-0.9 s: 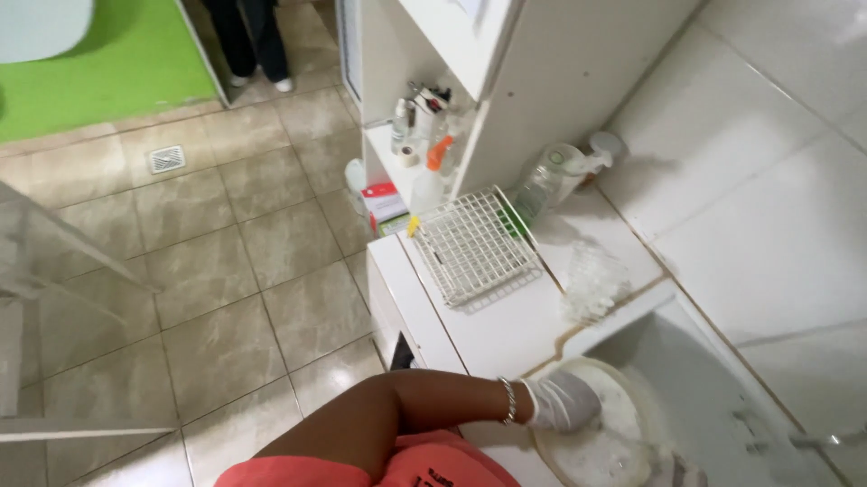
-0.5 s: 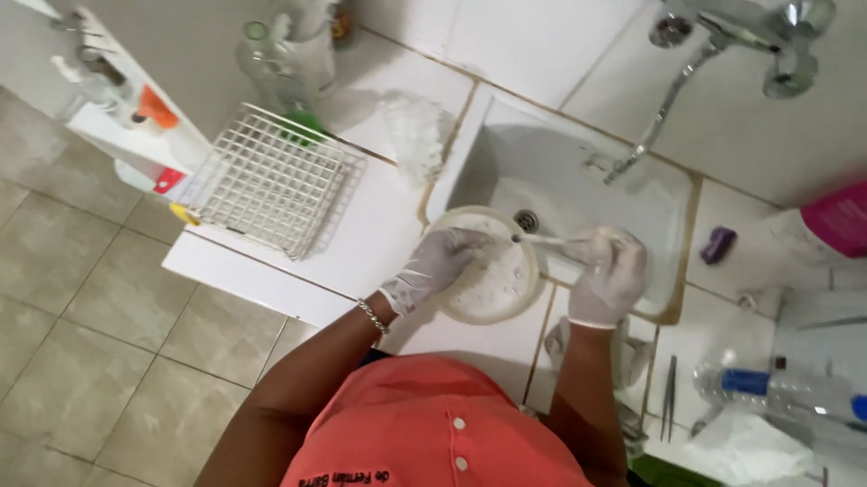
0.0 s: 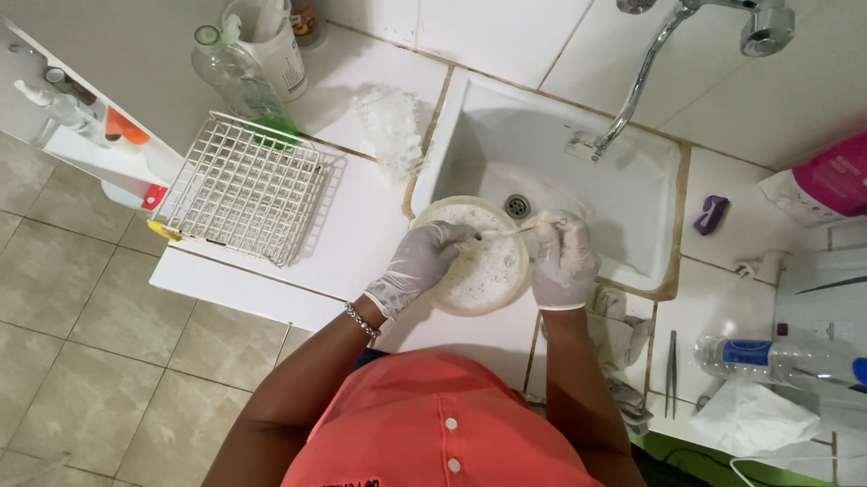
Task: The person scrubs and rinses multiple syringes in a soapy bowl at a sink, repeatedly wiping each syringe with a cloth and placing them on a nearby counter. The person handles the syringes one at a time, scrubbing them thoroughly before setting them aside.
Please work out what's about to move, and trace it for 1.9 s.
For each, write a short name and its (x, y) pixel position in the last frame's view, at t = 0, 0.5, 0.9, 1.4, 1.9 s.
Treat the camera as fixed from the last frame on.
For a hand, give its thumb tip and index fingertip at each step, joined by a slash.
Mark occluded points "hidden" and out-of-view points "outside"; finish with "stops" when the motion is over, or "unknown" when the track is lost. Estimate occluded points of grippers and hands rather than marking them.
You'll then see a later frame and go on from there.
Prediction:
thin cleaning brush with dark tip: (512, 231) (498, 236) (523, 245) (493, 263) (500, 257)
clear plastic syringe barrel: (463, 241) (468, 245) (452, 237) (441, 195) (430, 154)
left hand: (460, 250)/(475, 236) (474, 252)/(488, 237) (469, 238)/(462, 238) (463, 269)/(461, 268) (431, 162)/(421, 156)
right hand: (548, 219)/(548, 219) (507, 226)/(513, 229) (549, 231)/(575, 211) (502, 253)/(507, 238) (509, 258)/(517, 240)

